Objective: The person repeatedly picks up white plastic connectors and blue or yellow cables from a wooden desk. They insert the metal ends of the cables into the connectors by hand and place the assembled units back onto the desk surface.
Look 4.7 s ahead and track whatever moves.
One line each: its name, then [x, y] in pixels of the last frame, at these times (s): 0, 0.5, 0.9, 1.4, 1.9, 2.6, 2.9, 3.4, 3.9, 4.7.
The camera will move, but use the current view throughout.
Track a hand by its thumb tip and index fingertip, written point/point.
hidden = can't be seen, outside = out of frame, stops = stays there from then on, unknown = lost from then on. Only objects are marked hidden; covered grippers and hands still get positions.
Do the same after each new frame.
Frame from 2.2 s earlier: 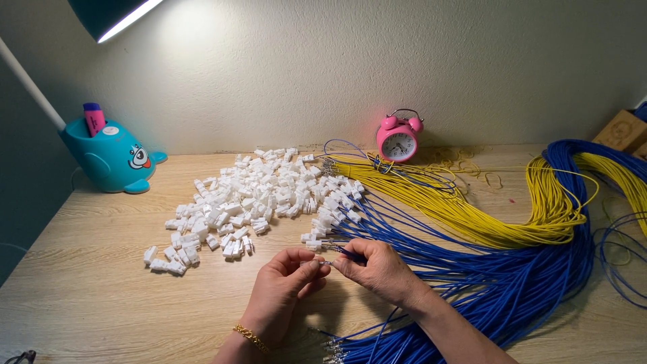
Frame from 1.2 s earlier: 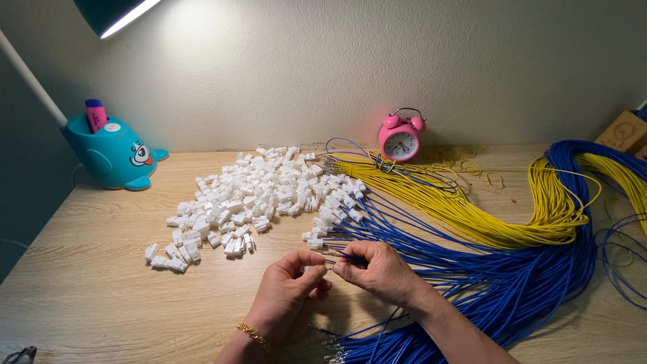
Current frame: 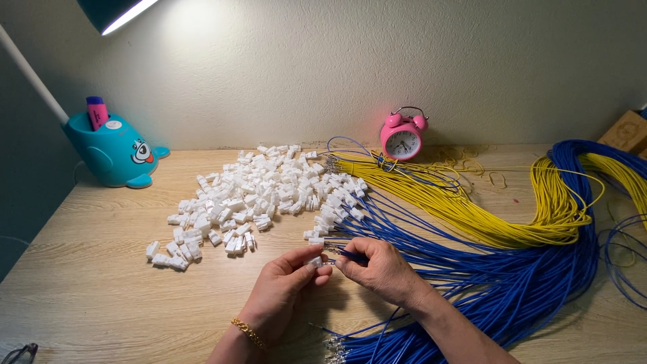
left hand: [315, 266]/[320, 248] [317, 261]/[318, 252] [316, 260]/[321, 250] [319, 262]/[324, 253] [318, 260]/[322, 255] [324, 264]/[319, 258] [324, 263]/[320, 257] [326, 267]/[320, 259] [327, 268]/[320, 262] [326, 265]/[326, 255]

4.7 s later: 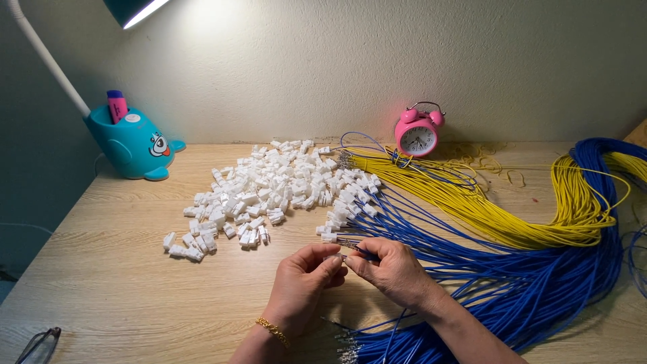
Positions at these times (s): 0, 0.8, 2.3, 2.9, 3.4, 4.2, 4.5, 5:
left hand: [339, 260]/[339, 250] [342, 258]/[343, 254] [333, 257]/[343, 248] [334, 257]/[341, 249] [328, 253]/[334, 245] [340, 259]/[337, 262] [327, 254]/[331, 243] [331, 257]/[335, 248]

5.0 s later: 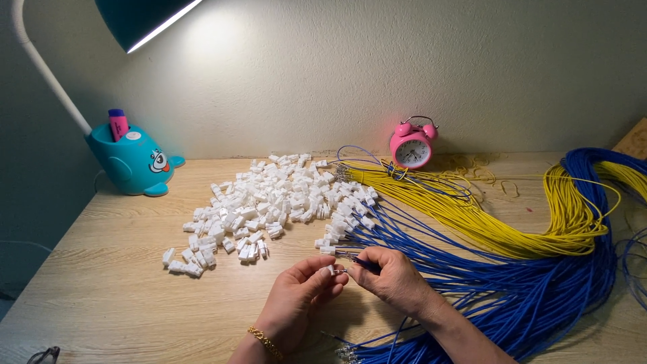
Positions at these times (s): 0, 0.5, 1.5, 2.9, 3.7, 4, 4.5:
small bunch of blue cables with metal ends: [368, 266] [369, 268] [368, 266] [369, 267] [356, 261] [352, 270] [365, 267]
right hand: [349, 270]/[360, 278] [348, 272]/[361, 282] [350, 271]/[361, 277] [348, 272]/[355, 279] [348, 268]/[344, 273] [344, 274]/[348, 285] [346, 268]/[353, 280]

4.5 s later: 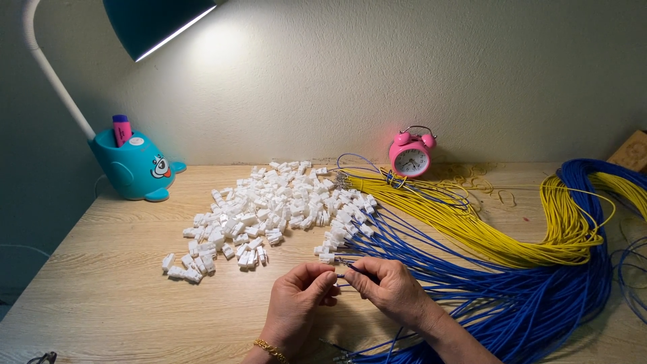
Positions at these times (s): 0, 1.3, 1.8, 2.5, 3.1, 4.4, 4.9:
small bunch of blue cables with metal ends: [364, 274] [371, 259] [396, 234] [363, 271] [375, 258] [373, 266] [372, 268]
white plastic connector: [333, 282] [343, 252] hidden hidden hidden hidden hidden
white plastic connector: hidden hidden hidden hidden [315, 252] [330, 273] [335, 275]
left hand: [334, 275]/[334, 272] [293, 257]/[296, 251] [251, 243]/[253, 234] [271, 239]/[275, 242] [314, 256]/[316, 255] [328, 272]/[334, 266] [330, 273]/[336, 268]
right hand: [346, 274]/[352, 287] [361, 264]/[361, 257] [387, 239]/[392, 232] [353, 274]/[355, 274] [360, 263]/[362, 265] [357, 273]/[362, 274] [355, 274]/[361, 277]

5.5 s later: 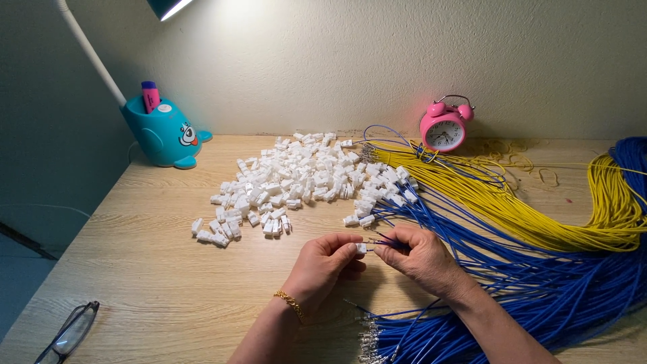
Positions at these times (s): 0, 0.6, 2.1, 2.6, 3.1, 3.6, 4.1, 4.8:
small bunch of blue cables with metal ends: [394, 244] [395, 243] [386, 236] [373, 241] [388, 240] [393, 239] stops
left hand: [357, 245]/[363, 241] [357, 246]/[362, 240] [296, 231]/[307, 229] [355, 240]/[356, 237] [356, 243]/[356, 246] [351, 250]/[355, 226] [354, 251]/[354, 231] [349, 244]/[353, 235]

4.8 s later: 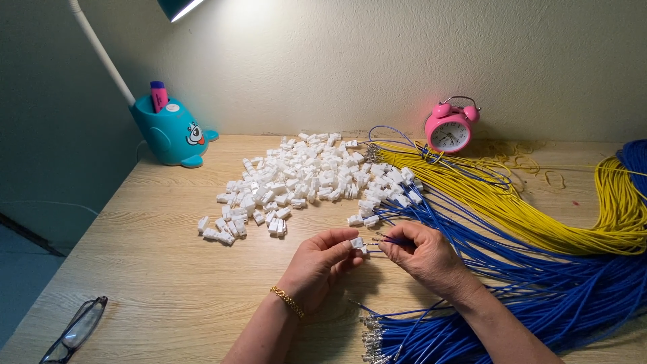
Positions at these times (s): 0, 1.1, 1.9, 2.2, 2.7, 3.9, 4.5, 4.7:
small bunch of blue cables with metal ends: [397, 242] [395, 245] [391, 247] [391, 244] [378, 251] [383, 244] stops
left hand: [353, 244]/[357, 235] [361, 249]/[360, 242] [363, 248]/[366, 239] [363, 245]/[366, 236] [288, 227]/[286, 227] [358, 239]/[357, 253] [341, 234]/[345, 223] [350, 239]/[350, 223]
right hand: [382, 247]/[384, 245] [379, 252]/[384, 253] [374, 252]/[377, 253] [377, 250]/[376, 251] [373, 258]/[369, 256] [379, 241]/[376, 247] [376, 244]/[374, 251] [374, 250]/[380, 261]

